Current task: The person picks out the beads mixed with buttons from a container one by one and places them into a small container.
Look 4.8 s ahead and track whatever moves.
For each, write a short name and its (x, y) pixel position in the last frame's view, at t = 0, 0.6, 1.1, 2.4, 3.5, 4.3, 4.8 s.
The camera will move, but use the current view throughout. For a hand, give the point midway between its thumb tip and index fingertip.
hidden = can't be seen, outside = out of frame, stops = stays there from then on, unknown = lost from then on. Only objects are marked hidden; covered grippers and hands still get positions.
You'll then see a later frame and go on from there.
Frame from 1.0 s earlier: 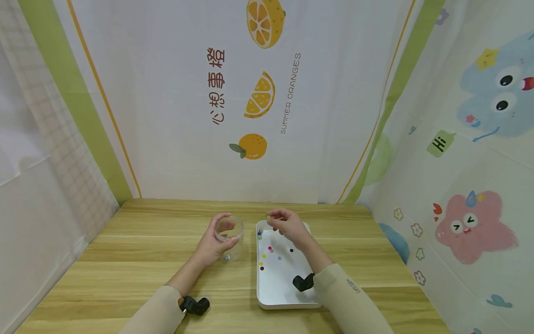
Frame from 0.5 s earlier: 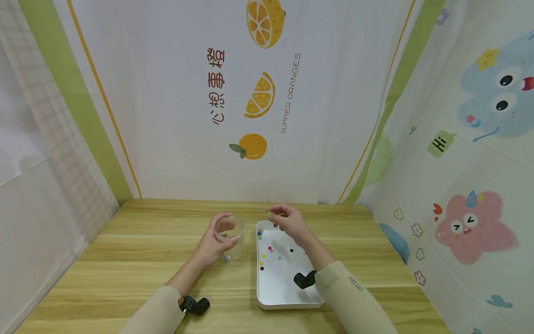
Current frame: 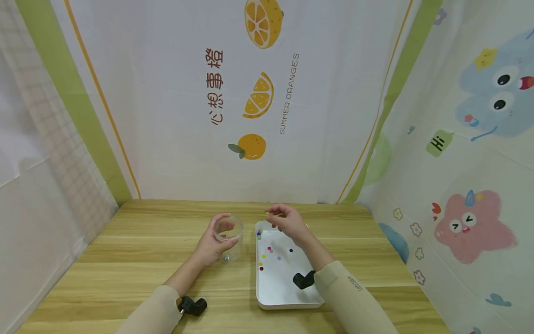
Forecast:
pale translucent bead: (267, 214) (266, 210) (258, 207) (238, 214) hidden hidden hidden
right hand: (262, 216) (260, 212) (252, 209) (233, 215) (227, 213) (242, 215) (249, 215)

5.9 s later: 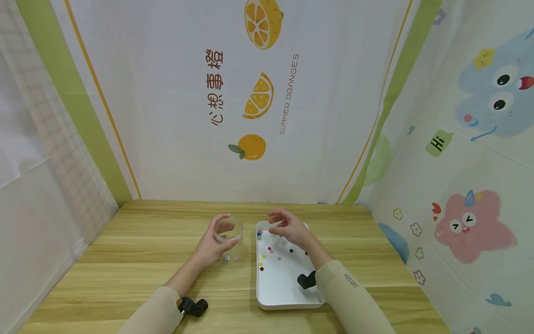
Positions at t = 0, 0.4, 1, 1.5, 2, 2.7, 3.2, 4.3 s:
right hand: (264, 223) (264, 226) (259, 234) (258, 238) (256, 240) (255, 243) (255, 244) (261, 238)

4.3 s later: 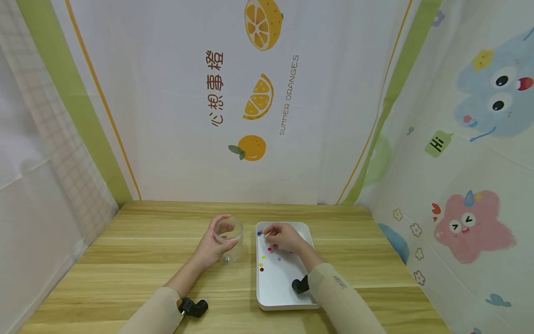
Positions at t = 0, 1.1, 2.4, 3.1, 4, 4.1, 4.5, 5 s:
pale green translucent bead: (264, 236) (275, 224) (273, 217) (265, 212) (248, 212) (246, 212) (240, 213) (236, 213)
right hand: (261, 239) (269, 226) (268, 219) (260, 213) (243, 214) (241, 214) (234, 215) (231, 214)

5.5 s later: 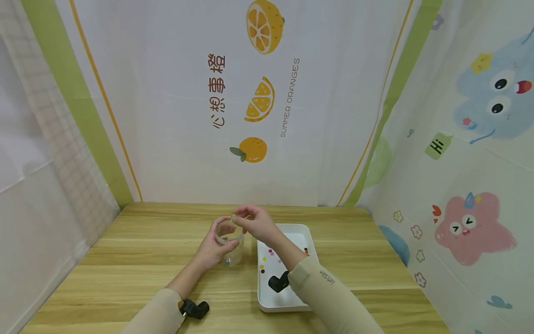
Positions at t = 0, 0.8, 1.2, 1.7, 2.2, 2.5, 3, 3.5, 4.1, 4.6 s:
right hand: (228, 218) (242, 217) (253, 217) (263, 220) (266, 221) (267, 222) (266, 224) (263, 229) (258, 237) (257, 239)

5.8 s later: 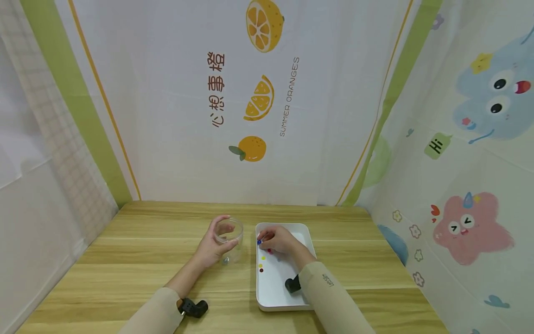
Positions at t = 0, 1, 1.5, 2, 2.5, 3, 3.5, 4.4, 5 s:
dark blue bead: (259, 241) (261, 238) (262, 233) (266, 229) (271, 226) (273, 226) (272, 225) (251, 214) (238, 220)
right hand: (255, 245) (257, 241) (258, 236) (261, 231) (266, 228) (268, 227) (267, 229) (247, 217) (233, 223)

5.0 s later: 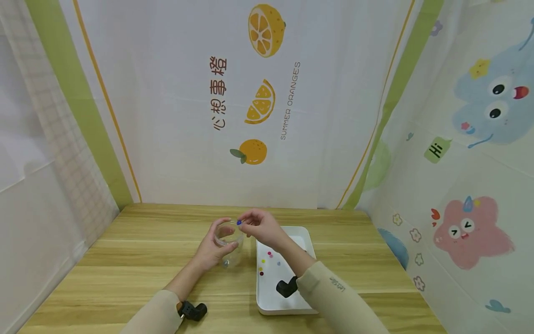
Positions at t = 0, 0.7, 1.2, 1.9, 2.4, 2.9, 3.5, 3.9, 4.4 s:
right hand: (234, 225) (230, 228) (228, 229) (227, 227) (239, 223) (253, 225) (266, 225) (271, 226) (271, 230)

